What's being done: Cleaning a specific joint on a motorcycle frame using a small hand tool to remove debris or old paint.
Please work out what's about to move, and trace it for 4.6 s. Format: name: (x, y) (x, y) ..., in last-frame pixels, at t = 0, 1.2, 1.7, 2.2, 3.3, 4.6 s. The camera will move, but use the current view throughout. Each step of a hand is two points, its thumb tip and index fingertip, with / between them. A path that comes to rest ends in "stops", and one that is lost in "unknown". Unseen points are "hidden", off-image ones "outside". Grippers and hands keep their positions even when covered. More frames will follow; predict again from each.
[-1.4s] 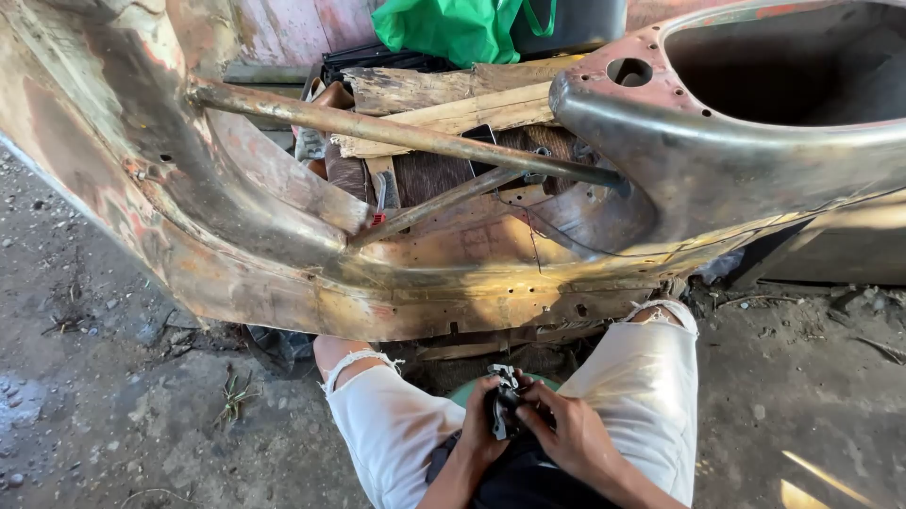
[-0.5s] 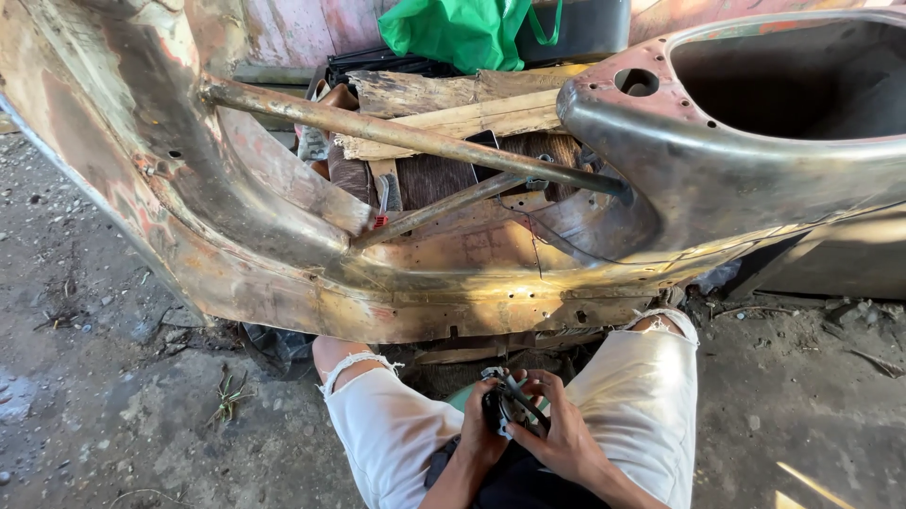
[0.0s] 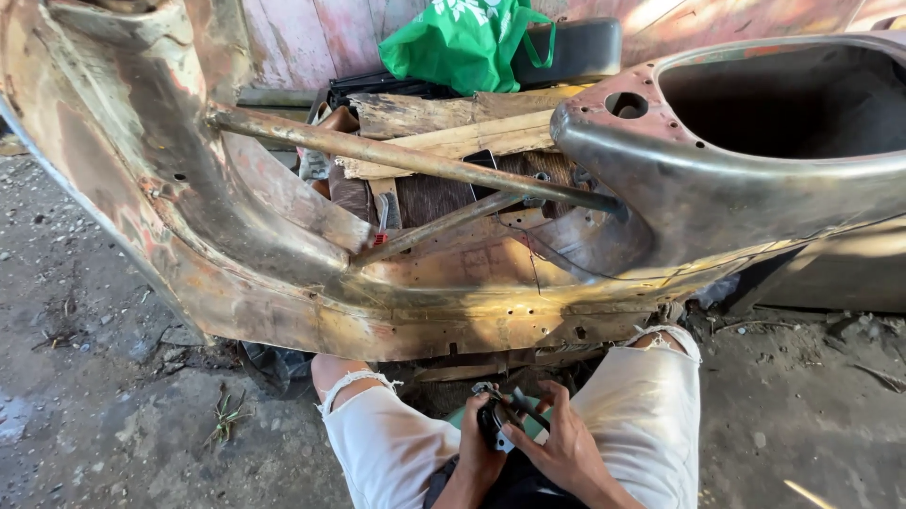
thin dark scraping tool: (527, 409) (547, 417) (529, 434) (518, 401) (539, 429) (544, 443)
left hand: (482, 397)/(503, 398) (478, 395)/(496, 392) (486, 398)/(513, 396) (492, 398)/(521, 390) (485, 397)/(507, 390) (490, 400)/(515, 393)
right hand: (508, 430)/(545, 387) (531, 430)/(547, 384) (508, 447)/(511, 415) (499, 415)/(525, 371) (524, 431)/(517, 415) (533, 444)/(523, 429)

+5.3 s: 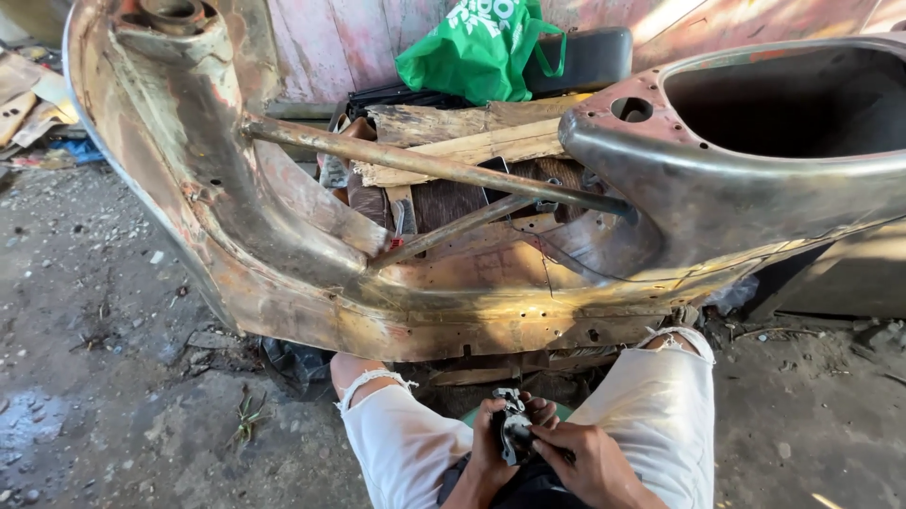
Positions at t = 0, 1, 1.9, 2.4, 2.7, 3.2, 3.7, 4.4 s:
thin dark scraping tool: (552, 448) (533, 418) (549, 418) (553, 435) (550, 440) (559, 445) (547, 420) (544, 423)
right hand: (543, 451)/(535, 437) (518, 438)/(533, 387) (531, 439)/(555, 385) (537, 452)/(559, 399) (532, 453)/(550, 411) (545, 452)/(540, 441) (533, 431)/(533, 406) (530, 430)/(532, 414)

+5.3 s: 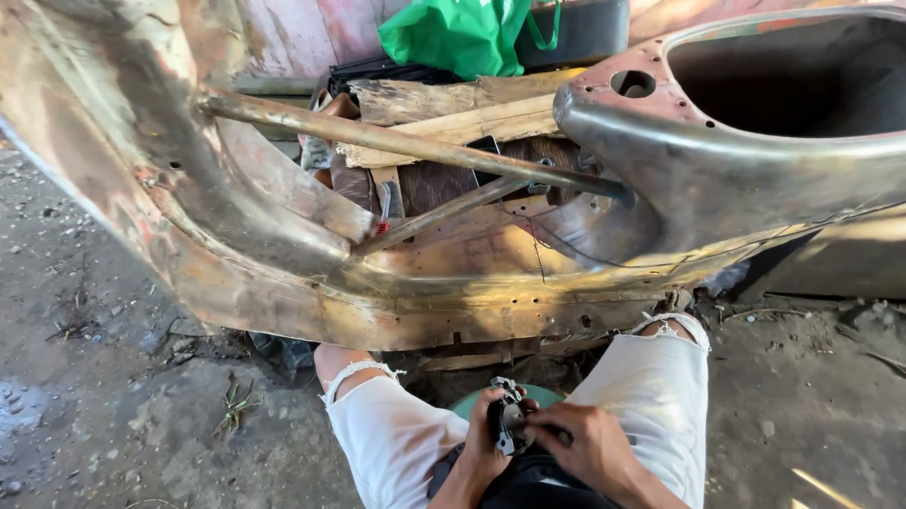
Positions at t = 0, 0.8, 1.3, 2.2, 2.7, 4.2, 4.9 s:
small dark metal engine part: (508, 417) (506, 418) (505, 419) (508, 426) (511, 429) (506, 409) (499, 397)
thin dark scraping tool: (549, 430) (550, 435) (541, 424) (546, 422) (547, 432) (543, 430) (526, 408)
left hand: (498, 392)/(521, 388) (495, 393)/(520, 389) (499, 394)/(525, 390) (501, 401)/(529, 395) (505, 400)/(530, 394) (496, 390)/(514, 382) (486, 373)/(498, 362)

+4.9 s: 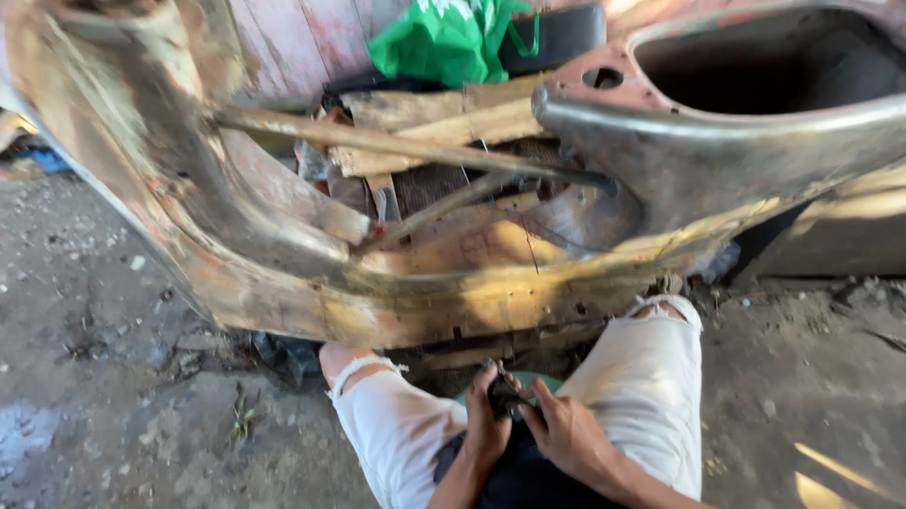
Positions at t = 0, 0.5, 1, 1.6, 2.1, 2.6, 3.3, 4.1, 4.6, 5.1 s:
small dark metal engine part: (503, 393) (510, 408) (508, 404) (505, 404) (507, 407) (501, 404) (511, 411) stops
thin dark scraping tool: (528, 400) (532, 411) (524, 398) (525, 403) (528, 402) (532, 414) (538, 409) (546, 411) (550, 417) (553, 414)
left hand: (489, 370)/(500, 361) (494, 386)/(504, 377) (492, 382)/(504, 377) (490, 378)/(503, 377) (492, 385)/(503, 378) (487, 378)/(503, 373) (510, 389)/(522, 386) (510, 392)/(519, 387) (508, 391)/(529, 387) (509, 391)/(528, 387)
right hand: (528, 413)/(528, 397) (531, 422)/(536, 409) (526, 411)/(529, 397) (528, 417)/(533, 408) (531, 414)/(532, 399) (528, 421)/(529, 414) (524, 412)/(525, 402) (529, 416)/(517, 403) (533, 422)/(523, 414) (534, 416)/(527, 405)

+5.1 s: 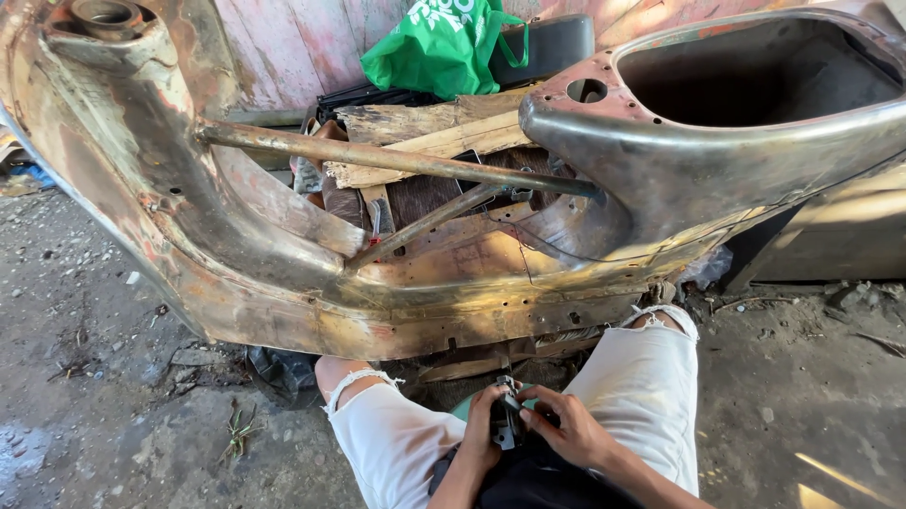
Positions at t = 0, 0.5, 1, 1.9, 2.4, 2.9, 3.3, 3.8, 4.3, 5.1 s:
right hand: (524, 415)/(516, 404) (521, 418)/(511, 405) (518, 416)/(509, 407) (521, 429)/(511, 417) (532, 426)/(522, 414) (529, 415)/(522, 391) (527, 424)/(524, 415) (527, 419)/(525, 413) (530, 437)/(523, 426) (530, 434)/(524, 423)

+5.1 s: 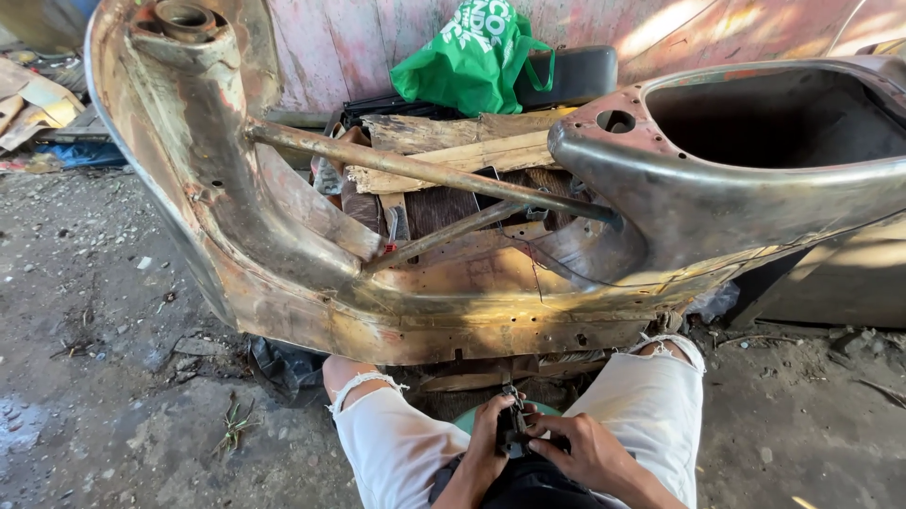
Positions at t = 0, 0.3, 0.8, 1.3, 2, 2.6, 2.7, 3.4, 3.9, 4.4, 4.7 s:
small dark metal engine part: (512, 424) (510, 421) (509, 424) (517, 434) (505, 417) (504, 406) (504, 406) (508, 413) (513, 428) (518, 439) (514, 429)
thin dark scraping tool: (552, 440) (553, 447) (550, 431) (555, 437) (544, 437) (535, 419) (544, 418) (555, 426) (593, 404) (574, 398) (556, 438)
left hand: (506, 399)/(523, 396) (503, 395)/(518, 393) (502, 399)/(517, 395) (513, 410)/(531, 408) (495, 392)/(507, 390) (491, 383)/(510, 384) (491, 383)/(506, 385) (500, 388)/(523, 396) (508, 400)/(529, 409) (518, 409)/(535, 416) (510, 401)/(531, 409)
right hand: (537, 446)/(532, 435) (540, 452)/(531, 436) (536, 434)/(531, 422) (539, 439)/(534, 426) (532, 443)/(526, 429) (522, 421)/(520, 405) (530, 416)/(524, 399) (538, 432)/(535, 418) (545, 436)/(544, 427) (560, 408)/(560, 399) (529, 454)/(532, 441)

